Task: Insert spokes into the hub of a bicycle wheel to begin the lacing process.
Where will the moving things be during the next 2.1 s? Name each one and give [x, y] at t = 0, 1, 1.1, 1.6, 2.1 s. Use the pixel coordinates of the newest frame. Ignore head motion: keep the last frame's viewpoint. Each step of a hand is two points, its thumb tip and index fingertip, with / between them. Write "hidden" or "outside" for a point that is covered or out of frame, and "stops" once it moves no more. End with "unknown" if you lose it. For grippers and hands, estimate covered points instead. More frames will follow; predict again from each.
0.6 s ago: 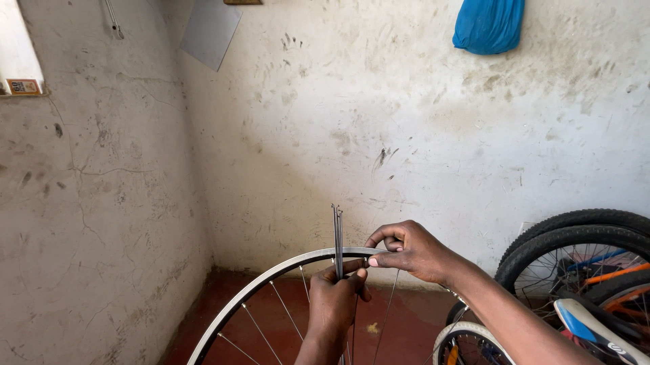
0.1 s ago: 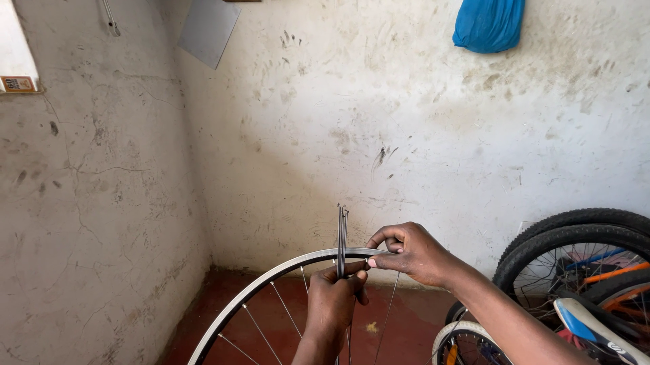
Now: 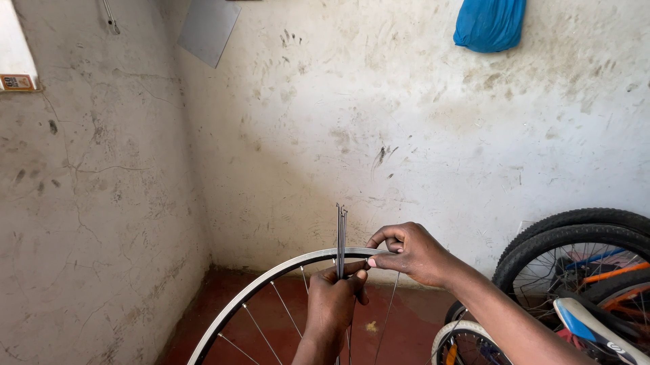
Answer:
bunch of metal spokes: [341, 247] [340, 251] [338, 248] [339, 238] [344, 232]
left hand: [362, 274]/[374, 266] [365, 272]/[375, 279] [366, 269]/[370, 268] [368, 260]/[375, 264] [369, 259]/[369, 262]
right hand: [369, 261]/[369, 254] [370, 260]/[370, 253] [372, 259]/[370, 252] [373, 246]/[369, 251] [373, 242]/[367, 248]

